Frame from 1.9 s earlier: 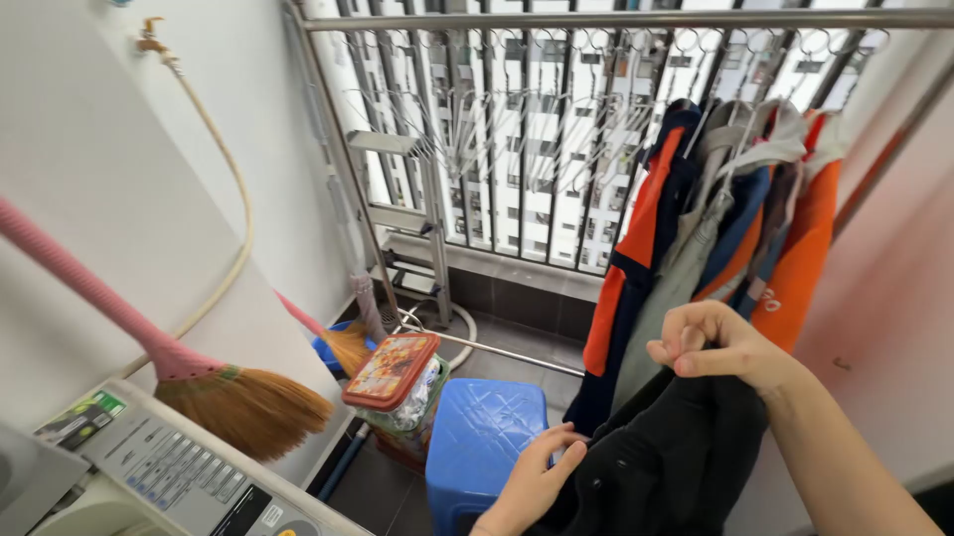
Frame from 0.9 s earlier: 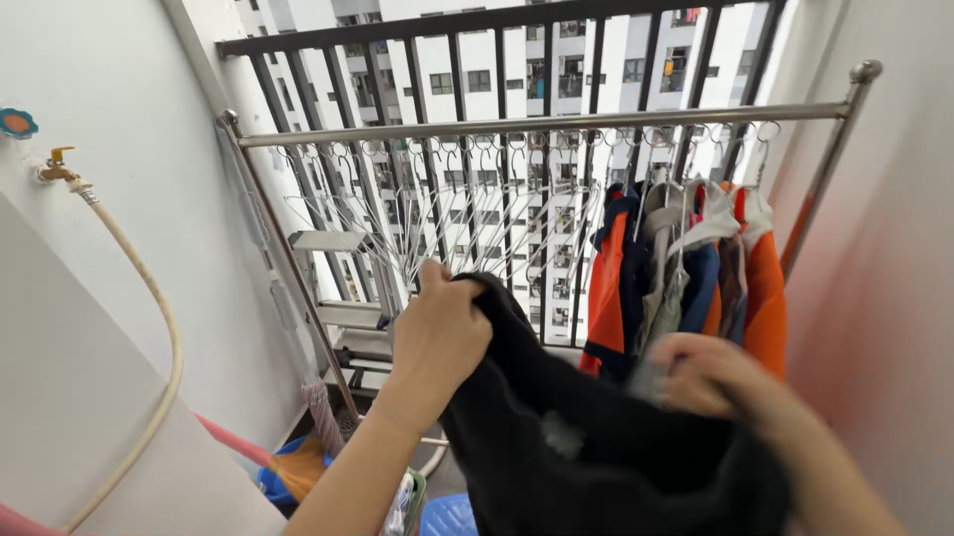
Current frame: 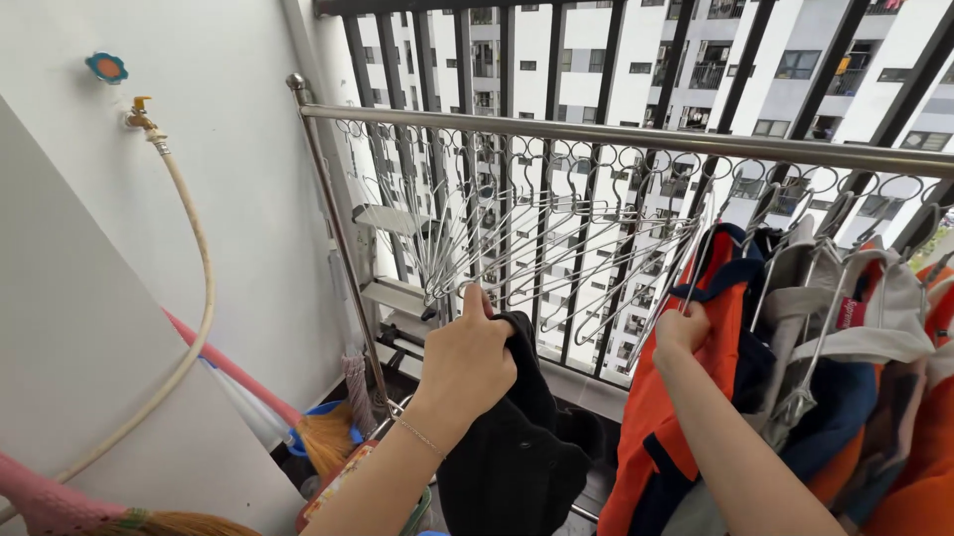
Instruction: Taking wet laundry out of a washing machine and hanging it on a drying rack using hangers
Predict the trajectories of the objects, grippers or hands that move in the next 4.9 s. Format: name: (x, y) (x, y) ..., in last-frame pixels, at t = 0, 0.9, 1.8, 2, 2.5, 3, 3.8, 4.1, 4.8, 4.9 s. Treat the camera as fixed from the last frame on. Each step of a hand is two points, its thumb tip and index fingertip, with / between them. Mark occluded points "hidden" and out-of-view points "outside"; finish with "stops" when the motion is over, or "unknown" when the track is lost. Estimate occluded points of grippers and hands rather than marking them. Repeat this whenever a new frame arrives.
black shorts: (514, 447) outside outside outside outside outside outside outside (573, 504) (589, 487)
white wire hanger: (689, 283) outside outside outside outside outside outside outside (655, 445) (681, 430)
left hand: (494, 352)/(501, 350) (443, 496)/(464, 462) (350, 528)/(353, 510) outside outside outside outside outside/(412, 512) (622, 479)/(614, 452) (649, 473)/(640, 444)
right hand: (672, 323)/(682, 299) outside outside outside outside outside outside outside (665, 514)/(663, 520) (688, 503)/(693, 514)

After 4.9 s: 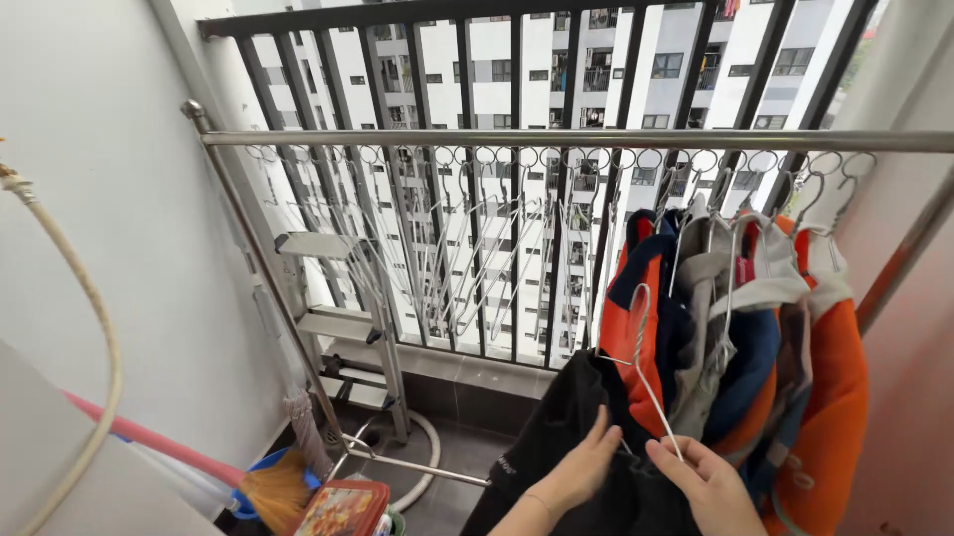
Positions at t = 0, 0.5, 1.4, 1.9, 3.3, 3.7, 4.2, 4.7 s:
black shorts: (566, 454) (606, 364) (609, 347) (615, 340) stops
white wire hanger: (638, 380) (671, 247) (644, 231) (636, 251) stops
left hand: (616, 427)/(603, 405) (640, 301)/(670, 314) (632, 340)/(628, 341) (574, 434)/(580, 412) unknown
right hand: (653, 445)/(659, 454) (666, 312)/(675, 319) (627, 303)/(633, 291) (671, 419)/(673, 380) outside outside outside outside

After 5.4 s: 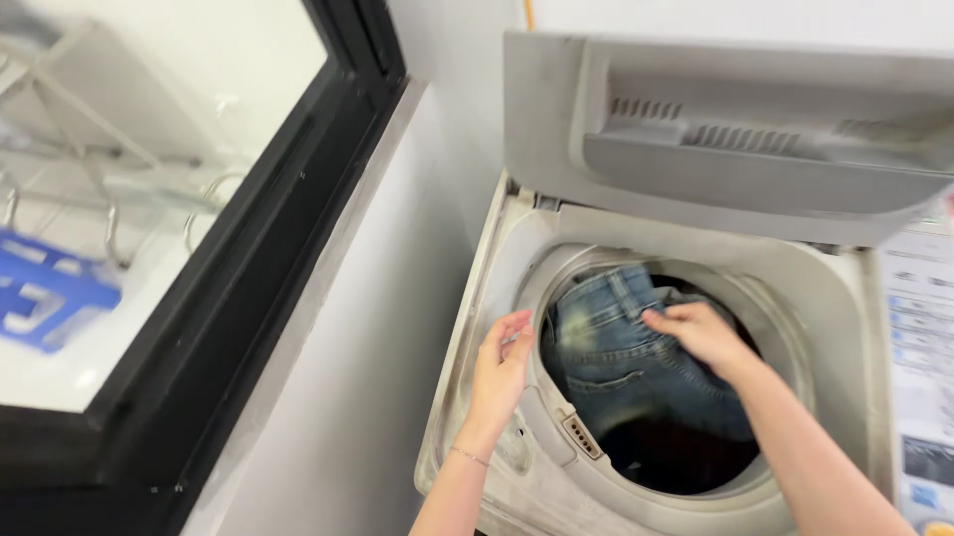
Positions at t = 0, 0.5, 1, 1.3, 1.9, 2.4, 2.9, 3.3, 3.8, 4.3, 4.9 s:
faded denim shorts: (641, 357) (756, 447) outside outside hidden outside outside hidden hidden outside outside
left hand: (526, 330)/(528, 313) (638, 345)/(630, 334) outside/(945, 515) outside outside outside unknown
right hand: (641, 320)/(655, 341) outside/(920, 421) outside outside unknown

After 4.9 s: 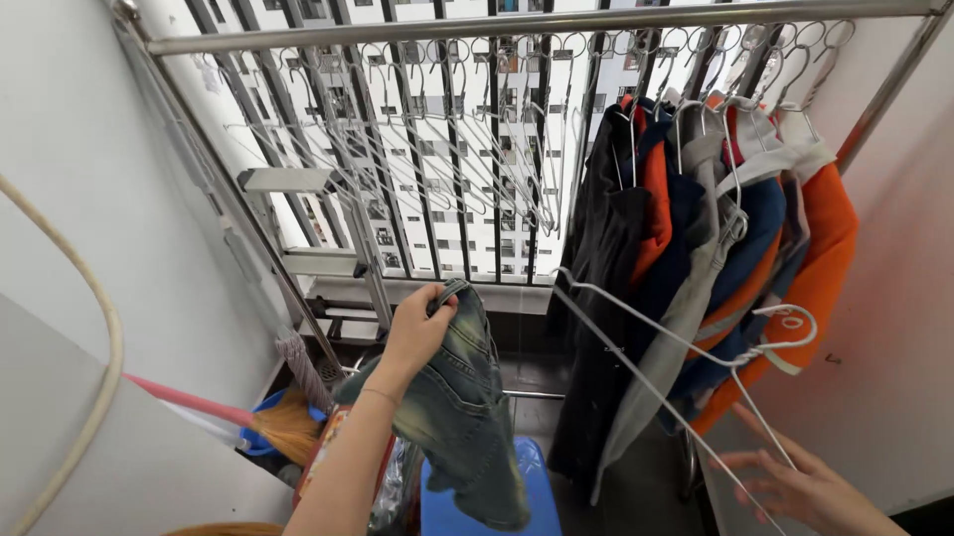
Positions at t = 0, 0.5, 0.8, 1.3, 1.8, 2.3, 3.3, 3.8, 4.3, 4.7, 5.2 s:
faded denim shorts: (455, 402) (414, 399) (387, 460) (365, 493) (350, 525) (367, 476) (403, 475) (390, 458) (530, 438) (552, 430) (601, 392)
white wire hanger: (708, 384) (600, 381) (550, 388) (564, 406) (343, 425) (293, 425) (273, 468) (360, 428) (477, 404) (554, 364) (612, 316)
left hand: (451, 304)/(452, 314) (374, 297)/(385, 307) (326, 322)/(356, 316) (259, 335)/(314, 336) outside/(29, 516) outside outside outside/(83, 528) (427, 400)/(414, 397) (431, 352)/(417, 357) (585, 280)/(583, 272)
right hand: (758, 441)/(741, 411) (658, 435)/(630, 402) (616, 422)/(581, 399) (422, 423)/(365, 368) (433, 402)/(416, 399) (500, 337)/(488, 360) (480, 358)/(491, 358) (439, 400)/(433, 379) (541, 380)/(562, 403) (615, 358)/(643, 380) (637, 346)/(644, 376)

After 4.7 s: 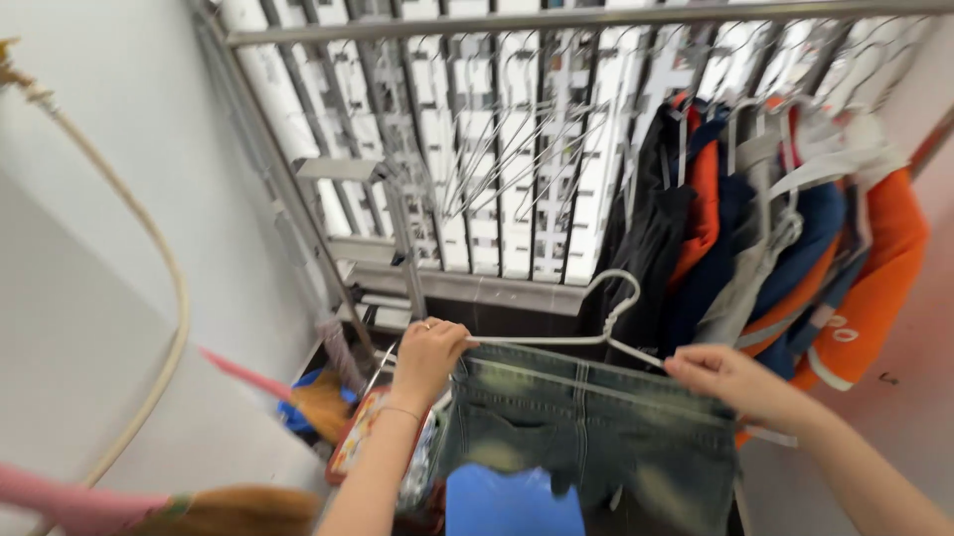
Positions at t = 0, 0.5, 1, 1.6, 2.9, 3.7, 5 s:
faded denim shorts: (589, 432) (642, 397) (620, 323) (641, 194) (617, 240) stops
white wire hanger: (604, 362) (661, 325) (678, 243) (677, 132) (652, 172) stops
left hand: (478, 342)/(464, 346) (637, 281)/(635, 273) (670, 190)/(672, 215) (670, 133)/(677, 143) (570, 282)/(577, 264) outside outside
right hand: (665, 361)/(694, 386) (686, 352)/(693, 383) (679, 249)/(687, 279) (669, 156)/(662, 179) (678, 287)/(664, 281) (638, 475)/(614, 467) outside

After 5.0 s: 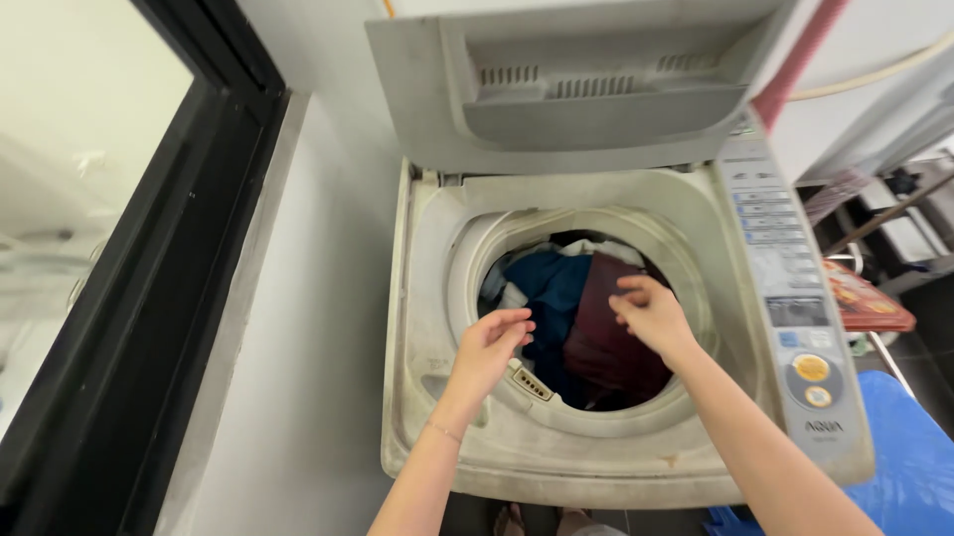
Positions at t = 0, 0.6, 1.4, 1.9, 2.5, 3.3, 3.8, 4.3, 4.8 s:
maroon button-up shirt: (611, 335) (625, 337) (605, 265) (807, 332) outside outside outside outside outside
left hand: (523, 326)/(531, 311) (499, 319)/(503, 303) (527, 268)/(579, 275) (761, 355)/(755, 333) outside outside outside outside outside
right hand: (612, 300)/(620, 286) (597, 339)/(598, 316) (692, 340)/(730, 335) outside outside outside outside outside outside

